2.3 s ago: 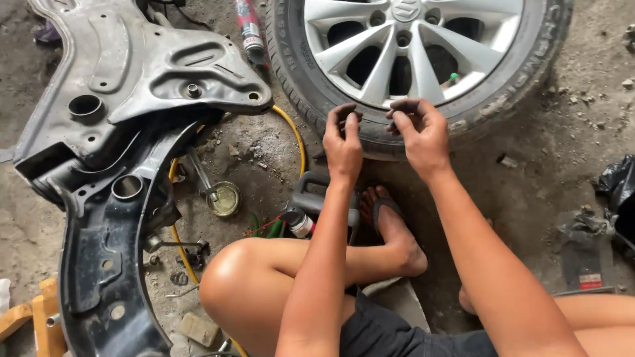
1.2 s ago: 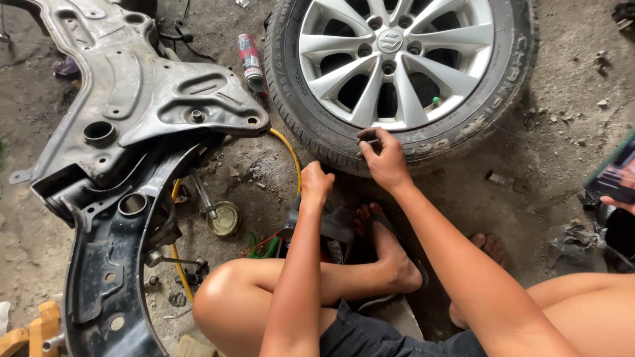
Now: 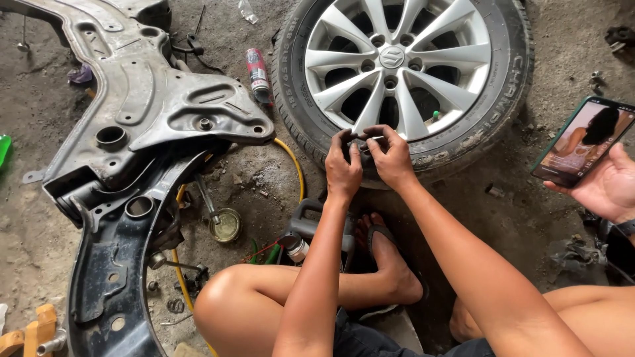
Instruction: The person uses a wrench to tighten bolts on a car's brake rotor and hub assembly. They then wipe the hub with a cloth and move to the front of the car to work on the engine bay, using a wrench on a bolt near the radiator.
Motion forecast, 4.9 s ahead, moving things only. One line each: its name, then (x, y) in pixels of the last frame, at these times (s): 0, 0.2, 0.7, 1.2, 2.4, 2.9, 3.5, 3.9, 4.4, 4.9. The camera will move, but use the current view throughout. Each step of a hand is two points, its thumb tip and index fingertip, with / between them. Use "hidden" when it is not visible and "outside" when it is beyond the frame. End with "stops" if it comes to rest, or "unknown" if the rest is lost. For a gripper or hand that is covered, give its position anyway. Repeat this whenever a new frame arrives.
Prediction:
left hand: (352, 144)/(349, 129) (350, 143)/(349, 129) (353, 136)/(352, 122) (339, 146)/(333, 127) (395, 109)/(396, 105) (433, 88)/(431, 85) (542, 56)/(547, 44) (576, 95)/(580, 80) (575, 97)/(576, 80) (617, 181)/(617, 172)
right hand: (370, 139)/(365, 130) (369, 138)/(364, 130) (367, 132)/(363, 124) (341, 137)/(335, 126) (430, 104)/(425, 103) (438, 98)/(435, 90) (542, 79)/(536, 76) (527, 117)/(528, 112) (552, 119)/(550, 115) (629, 183)/(624, 184)

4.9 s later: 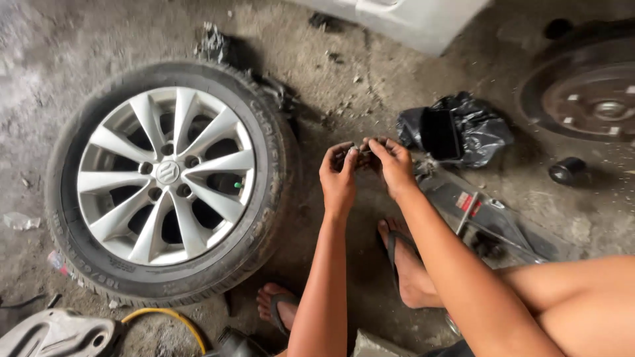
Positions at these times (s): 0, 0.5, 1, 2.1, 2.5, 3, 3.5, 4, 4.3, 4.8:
dark cloth rag: (486, 244) (486, 244) (486, 244) outside outside outside outside outside outside outside
left hand: (353, 150)/(350, 142) (495, 160)/(481, 168) (471, 194)/(467, 191) outside outside outside outside outside outside outside
right hand: (366, 138)/(366, 139) (550, 159)/(541, 157) (494, 216)/(493, 214) outside outside outside outside outside outside outside

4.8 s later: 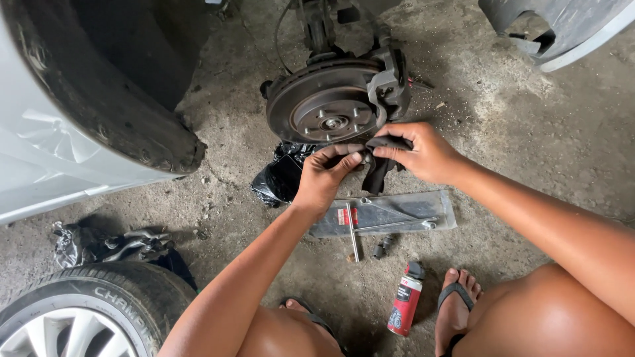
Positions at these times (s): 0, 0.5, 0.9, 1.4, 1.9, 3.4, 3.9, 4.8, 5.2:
dark cloth rag: (380, 162) (371, 154) (363, 158) (363, 151) (349, 168) (386, 189) (381, 195) (365, 185) (372, 193)
small metal nut: (365, 157) (355, 155) (350, 153) (348, 155) hidden hidden hidden hidden (365, 176)
left hand: (365, 154)/(362, 148) (356, 150)/(353, 148) (350, 160)/(348, 153) (346, 155)/(348, 147) (338, 153)/(340, 154) (363, 175)/(367, 183) (369, 175)/(373, 183) (359, 172)/(353, 165) (366, 177)/(361, 172)
right hand: (369, 147)/(371, 148) (373, 151)/(364, 144) (360, 155)/(360, 137) (359, 154)/(359, 138) (342, 153)/(351, 148) (370, 178)/(375, 179) (369, 188)/(379, 174) (393, 166)/(370, 173) (373, 180)/(377, 172)

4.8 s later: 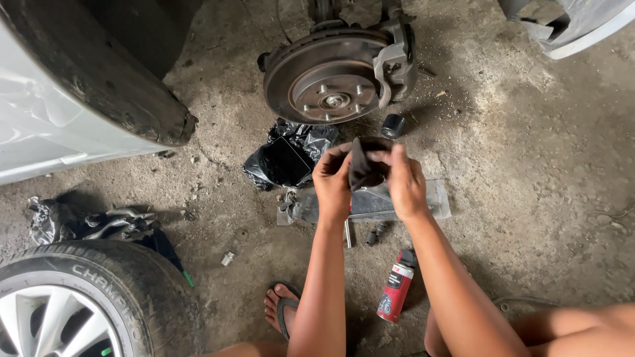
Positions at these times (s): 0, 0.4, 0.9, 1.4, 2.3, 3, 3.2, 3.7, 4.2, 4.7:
dark cloth rag: (365, 166) (372, 176) (373, 177) (374, 188) (369, 193) (369, 187) (371, 187) (380, 176) (376, 175) (381, 171)
small metal nut: hidden (364, 158) (367, 163) (362, 168) (356, 182) (356, 175) (358, 172) (358, 164) (362, 165) (369, 161)
left hand: (358, 153)/(352, 146) (365, 158)/(360, 154) (365, 161)/(364, 158) (362, 165)/(360, 166) (358, 180)/(360, 189) (357, 171)/(359, 177) (356, 168)/(359, 175) (351, 161)/(355, 156) (355, 163)/(359, 170) (366, 161)/(369, 167)
right hand: (395, 147)/(370, 155) (372, 163)/(376, 155) (377, 162)/(381, 159) (368, 172)/(369, 164) (362, 181)/(368, 179) (362, 173)/(369, 175) (365, 171)/(372, 173) (391, 162)/(392, 154) (368, 165)/(372, 163) (373, 156)/(381, 162)

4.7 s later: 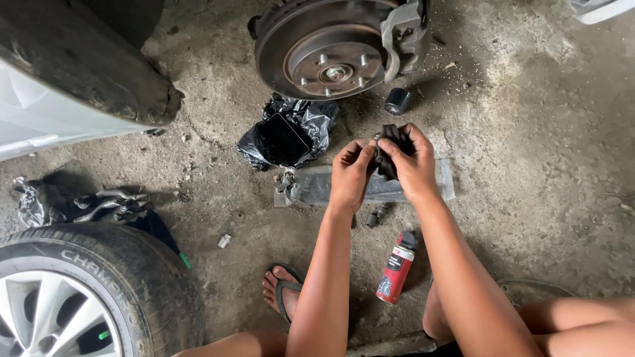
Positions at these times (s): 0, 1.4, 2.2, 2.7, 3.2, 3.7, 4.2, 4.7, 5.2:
dark cloth rag: (390, 151) (388, 183) (368, 211) (368, 209) (371, 209) (324, 200) (339, 203) (401, 125) (480, 41)
silver ring wrench: (386, 175) (386, 175) (386, 175) (386, 175) (394, 186) (393, 185) (389, 185) (494, 77) hidden
left hand: (373, 140)/(375, 146) (357, 185)/(355, 185) (367, 227)/(355, 221) (368, 232)/(360, 212) (361, 218)/(358, 198) (325, 208)/(317, 206) (342, 196)/(331, 195) (401, 113)/(394, 124) (515, 14)/(479, 31)
right hand: (381, 134)/(390, 141) (379, 175)/(392, 175) (400, 208)/(402, 196) (390, 217)/(393, 199) (398, 211)/(399, 205) (401, 210)/(403, 203) (396, 196)/(397, 191) (435, 134)/(425, 140) (542, 34)/(516, 62)

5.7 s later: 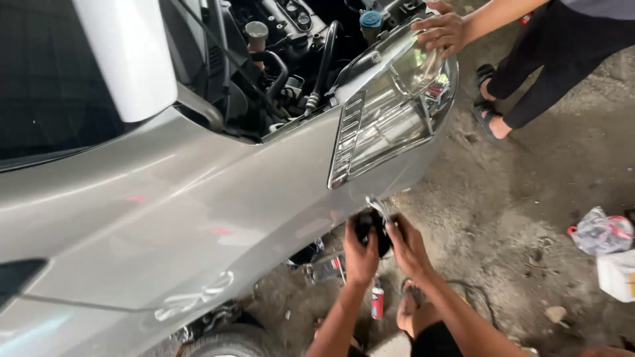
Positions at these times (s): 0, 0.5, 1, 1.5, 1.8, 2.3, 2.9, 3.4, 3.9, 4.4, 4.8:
dark cloth rag: (368, 228) (400, 182) (379, 101) (357, 52) (375, 33) (408, 35) (415, 30) (438, 26) (467, 5) outside outside
silver ring wrench: (385, 217) (413, 161) (388, 77) (363, 30) (371, 12) (395, 10) (392, 9) outside (443, 20) outside outside
left hand: (372, 230)/(359, 217) (403, 174)/(390, 165) (378, 96)/(361, 92) (352, 45)/(336, 44) (360, 34)/(354, 33) (406, 29)/(394, 40) (418, 23)/(399, 37) (432, 33)/(424, 41) (458, 15)/(444, 35) outside/(436, 9) outside
right hand: (391, 224)/(389, 232) (420, 170)/(414, 176) (390, 85)/(390, 97) (369, 39)/(373, 47) (377, 11)/(380, 25) (404, 15)/(404, 24) (406, 19)/(409, 23) (431, 2)/(435, 8) outside outside outside

